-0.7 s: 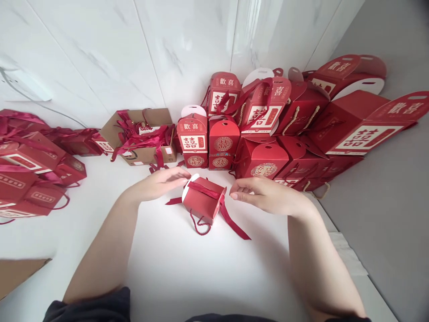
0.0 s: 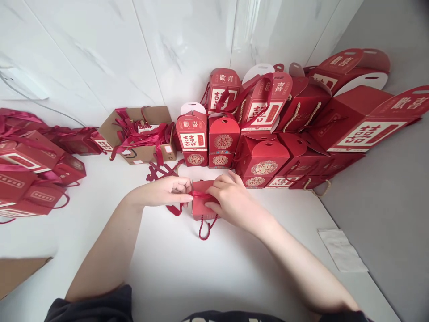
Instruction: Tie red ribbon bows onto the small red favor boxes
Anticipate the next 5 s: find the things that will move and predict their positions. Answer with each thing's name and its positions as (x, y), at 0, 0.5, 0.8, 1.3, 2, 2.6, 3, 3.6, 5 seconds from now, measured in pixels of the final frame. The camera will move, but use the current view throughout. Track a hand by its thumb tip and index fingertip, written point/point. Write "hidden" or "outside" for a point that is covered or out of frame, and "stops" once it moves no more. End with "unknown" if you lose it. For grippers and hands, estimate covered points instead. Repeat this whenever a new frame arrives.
small red favor box: (206, 200) (212, 201) (212, 201) (209, 203) (212, 205) (214, 210) (215, 211) (216, 210) (219, 203)
red satin ribbon: (203, 196) (217, 192) (218, 193) (218, 198) (214, 196) (204, 198) (209, 178) (220, 127) (234, 159)
left hand: (194, 199)/(188, 199) (204, 204)/(195, 200) (203, 205)/(196, 200) (200, 206)/(194, 202) (201, 202)/(204, 204) (202, 196)/(198, 207) (205, 180)/(214, 179) (216, 135)/(209, 126) (239, 158)/(239, 167)
right hand: (208, 201)/(210, 199) (223, 180)/(218, 172) (227, 177)/(235, 188) (225, 196)/(232, 206) (221, 196)/(218, 192) (206, 196)/(202, 193) (216, 170)/(217, 165) (225, 133)/(239, 95) (241, 151)/(244, 156)

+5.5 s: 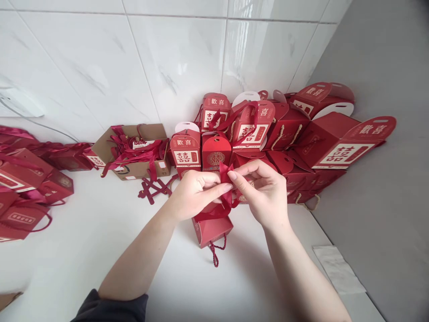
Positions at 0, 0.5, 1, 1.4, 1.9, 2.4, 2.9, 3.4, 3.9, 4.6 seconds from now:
small red favor box: (212, 225) (212, 225) (212, 225) (212, 225) (212, 225) (212, 225) (214, 229) (222, 229) stops
red satin ribbon: (225, 182) (225, 182) (228, 182) (228, 183) (230, 183) (232, 180) (233, 192) (232, 191) (239, 179) (239, 184)
left hand: (234, 186)/(219, 201) (230, 182)/(211, 198) (232, 184)/(213, 198) (232, 185)/(215, 198) (234, 188)/(214, 199) (236, 194)/(219, 204) (210, 219)/(227, 190) (221, 236)/(230, 210) (229, 226)/(234, 209) (222, 228)/(228, 209)
right hand: (232, 174)/(235, 179) (235, 172)/(236, 169) (234, 175)/(238, 168) (237, 173)/(237, 169) (237, 173)/(235, 171) (240, 170)/(238, 165) (246, 173)/(244, 177) (237, 168)/(233, 178) (249, 147)/(247, 159) (250, 157)/(249, 167)

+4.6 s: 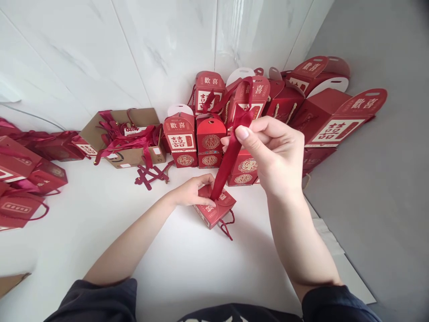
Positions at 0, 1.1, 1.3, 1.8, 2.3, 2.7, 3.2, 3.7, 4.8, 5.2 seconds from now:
small red favor box: (215, 207) (212, 209) (212, 209) (210, 212) (211, 211) (207, 210) (210, 207) (207, 212) (198, 219) (201, 215)
red satin ribbon: (229, 157) (216, 163) (214, 179) (209, 189) (218, 187) (221, 190) (198, 210) (211, 201) (202, 199) (199, 199)
left hand: (217, 206)/(222, 190) (213, 209)/(212, 207) (213, 209)/(211, 208) (212, 209)/(213, 207) (212, 210)/(207, 210) (214, 200)/(209, 208) (213, 204)/(197, 208) (213, 212)/(207, 212) (200, 207)/(190, 214) (202, 211)/(195, 215)
right hand: (239, 127)/(239, 139) (229, 119)/(225, 131) (220, 144)/(214, 143) (215, 201)/(210, 193) (229, 182)/(229, 184) (213, 202)/(216, 204) (172, 232)/(169, 237) (209, 190)/(208, 192) (205, 202)/(212, 206) (203, 203)/(209, 207)

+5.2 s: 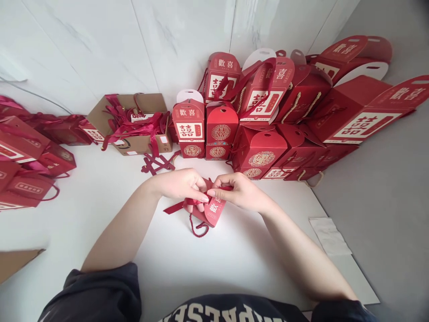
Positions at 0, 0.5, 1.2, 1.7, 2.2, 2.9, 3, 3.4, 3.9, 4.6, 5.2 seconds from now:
small red favor box: (208, 206) (212, 203) (213, 197) (218, 198) (211, 191) (211, 192) (211, 192) (209, 190) (209, 190) (212, 192) (216, 197)
red satin ribbon: (206, 190) (212, 193) (210, 192) (222, 194) (212, 200) (215, 200) (214, 201) (213, 199) (214, 197) (216, 199) (225, 192)
left hand: (210, 202)/(201, 206) (213, 198)/(208, 203) (215, 193)/(216, 195) (210, 192)/(212, 194) (206, 188)/(206, 192) (205, 190)/(206, 195) (205, 191)/(207, 194) (207, 189)/(205, 193) (207, 190)/(209, 191) (208, 193)/(212, 194) (209, 196)/(213, 197)
right hand: (210, 194)/(216, 199) (215, 184)/(228, 196) (226, 203)/(221, 205) (224, 182)/(217, 183) (218, 188)/(211, 189) (223, 189)/(214, 184) (222, 188)/(213, 185) (218, 186)/(210, 185) (223, 186)/(214, 183) (228, 179)/(221, 179) (259, 196)/(250, 181)

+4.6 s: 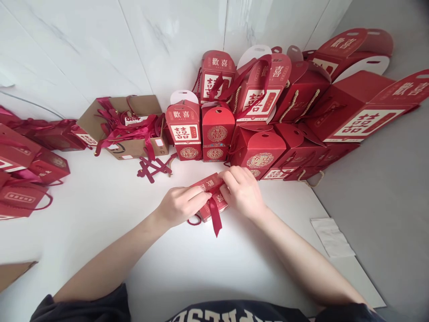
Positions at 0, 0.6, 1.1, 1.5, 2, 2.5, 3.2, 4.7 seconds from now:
small red favor box: (210, 197) (214, 202) (213, 205) (212, 205) (212, 205) (212, 206) (209, 208) (213, 209)
red satin ribbon: (214, 204) (223, 196) (224, 200) (229, 203) (227, 199) (211, 198) (207, 203) (216, 196)
left hand: (205, 198)/(209, 198) (206, 201)/(210, 202) (211, 200)/(214, 201) (214, 212)/(214, 201) (210, 202)/(213, 202) (203, 200)/(190, 208) (191, 212)/(176, 215) (208, 203)/(211, 202)
right hand: (226, 182)/(219, 183) (258, 200)/(248, 184) (221, 191)/(223, 198) (223, 183)/(229, 194) (226, 194)/(234, 198) (222, 192)/(228, 199) (226, 195)/(234, 201) (221, 193)/(224, 198)

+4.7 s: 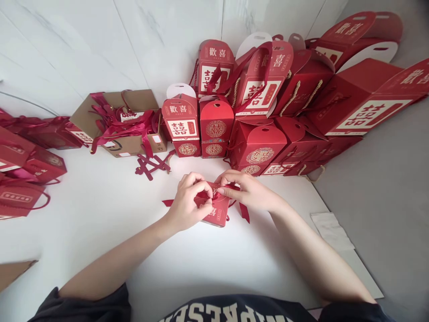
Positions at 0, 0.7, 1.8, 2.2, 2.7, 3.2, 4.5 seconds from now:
small red favor box: (212, 206) (211, 203) (217, 201) (218, 202) (220, 198) (222, 207) (218, 201)
red satin ribbon: (215, 193) (213, 197) (216, 197) (216, 199) (215, 195) (219, 201) (216, 199)
left hand: (207, 200)/(210, 199) (201, 192)/(193, 198) (205, 197)/(192, 204) (205, 195)/(193, 203) (201, 195)/(192, 203) (207, 198)/(192, 205) (211, 213)/(197, 217)
right hand: (221, 190)/(223, 195) (224, 191)/(231, 196) (231, 198)/(239, 201) (231, 195)/(245, 201) (234, 186)/(248, 195) (229, 194)/(241, 199) (225, 201)/(233, 203)

